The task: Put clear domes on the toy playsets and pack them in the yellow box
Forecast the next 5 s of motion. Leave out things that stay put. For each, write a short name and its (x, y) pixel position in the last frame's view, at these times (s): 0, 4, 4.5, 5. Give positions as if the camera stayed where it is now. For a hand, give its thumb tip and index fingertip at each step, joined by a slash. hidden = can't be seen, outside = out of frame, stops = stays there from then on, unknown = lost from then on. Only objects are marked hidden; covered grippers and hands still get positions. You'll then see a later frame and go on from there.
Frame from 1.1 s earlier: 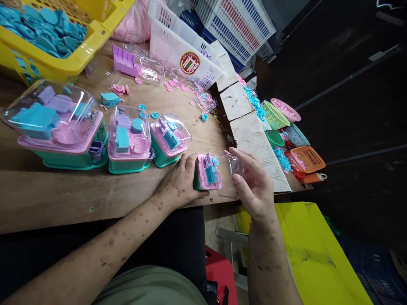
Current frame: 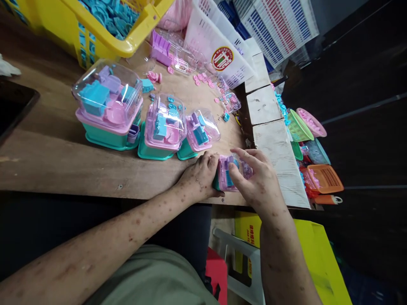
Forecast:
left hand: (221, 196)/(222, 160) outside unknown

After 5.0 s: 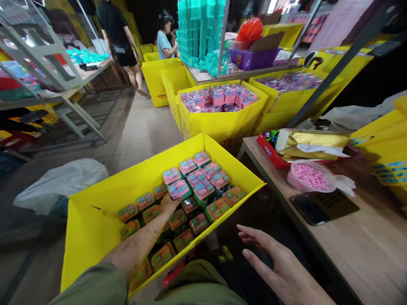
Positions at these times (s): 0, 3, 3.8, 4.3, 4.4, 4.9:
domed pink and teal playset: hidden (156, 200) (189, 206) (188, 204) (188, 204) (191, 208)
domed pink and teal playset: hidden (173, 214) (202, 190) stops
right hand: (244, 247)/(237, 227) (178, 231)/(178, 185) (203, 204)/(203, 195) (209, 199)/(207, 194) stops

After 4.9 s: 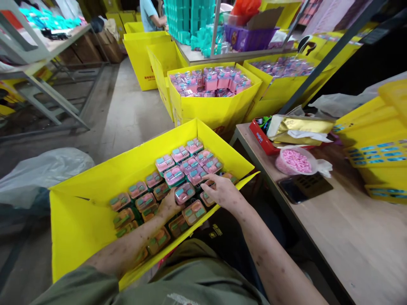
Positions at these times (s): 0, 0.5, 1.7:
domed pink and teal playset: hidden (216, 185) (363, 268)
left hand: (184, 204)/(180, 188) (213, 203)/(211, 171) (351, 282)/(341, 182)
right hand: (201, 185)/(198, 181) (236, 201)/(236, 163) outside/(356, 209)

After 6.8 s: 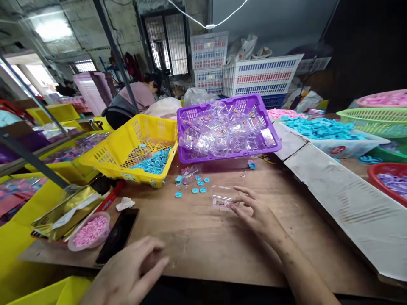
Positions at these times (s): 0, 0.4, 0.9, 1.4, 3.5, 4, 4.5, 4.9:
clear plastic dome: (223, 197) (229, 197) (249, 196) (233, 189) (257, 181) stops
clear plastic dome: (189, 176) (190, 171) (226, 187) (238, 173) stops
group of blue plastic discs: (198, 186) (198, 186) (198, 186) (198, 186) (197, 183) (194, 199) (199, 220) (202, 222)
handful of blue plastic discs: hidden hidden hidden hidden hidden (156, 162) (180, 177) (204, 192)
left hand: (164, 263)/(166, 258) (191, 180)/(194, 178) (228, 200)/(230, 187) unknown
right hand: (233, 205)/(231, 205) (242, 200)/(237, 200) (244, 196)/(246, 191) (240, 202)/(241, 187) (187, 192)/(191, 179) (172, 213)/(174, 195) (197, 209)/(190, 198) (204, 184)/(202, 186)

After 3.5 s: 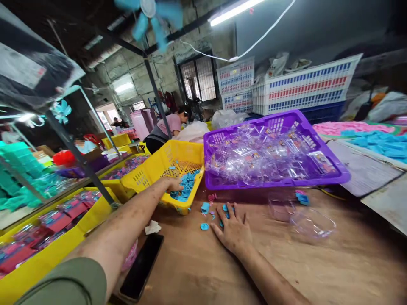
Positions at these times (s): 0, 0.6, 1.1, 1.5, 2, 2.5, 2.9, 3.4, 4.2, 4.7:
group of blue plastic discs: (225, 214) (221, 235) (226, 268) (231, 271) stops
handful of blue plastic discs: hidden (181, 186) (205, 205) (233, 228) (229, 231) (228, 234) (230, 235) (226, 234) (230, 232) (229, 235)
right hand: (213, 224)/(218, 208) (196, 248)/(198, 225) (225, 252)/(216, 235) (234, 219)/(231, 220) (244, 229)/(237, 227) (237, 235)/(232, 228) (235, 246)/(235, 241) (236, 260)/(236, 251) (239, 232)/(238, 228) (237, 235)/(238, 231)

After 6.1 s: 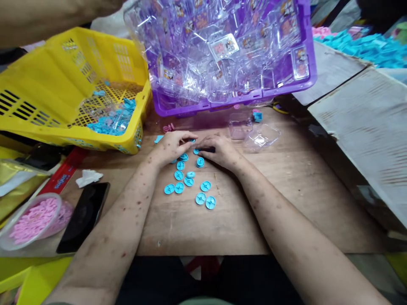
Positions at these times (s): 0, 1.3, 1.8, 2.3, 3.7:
left hand: (191, 144)/(197, 140) (187, 130)/(187, 123) (121, 134)/(115, 128) (129, 119)/(107, 111) (169, 152)/(170, 153)
right hand: (198, 152)/(194, 150) (206, 147)/(196, 138) (218, 135)/(212, 133) (187, 157)/(178, 152) (212, 153)/(210, 150)

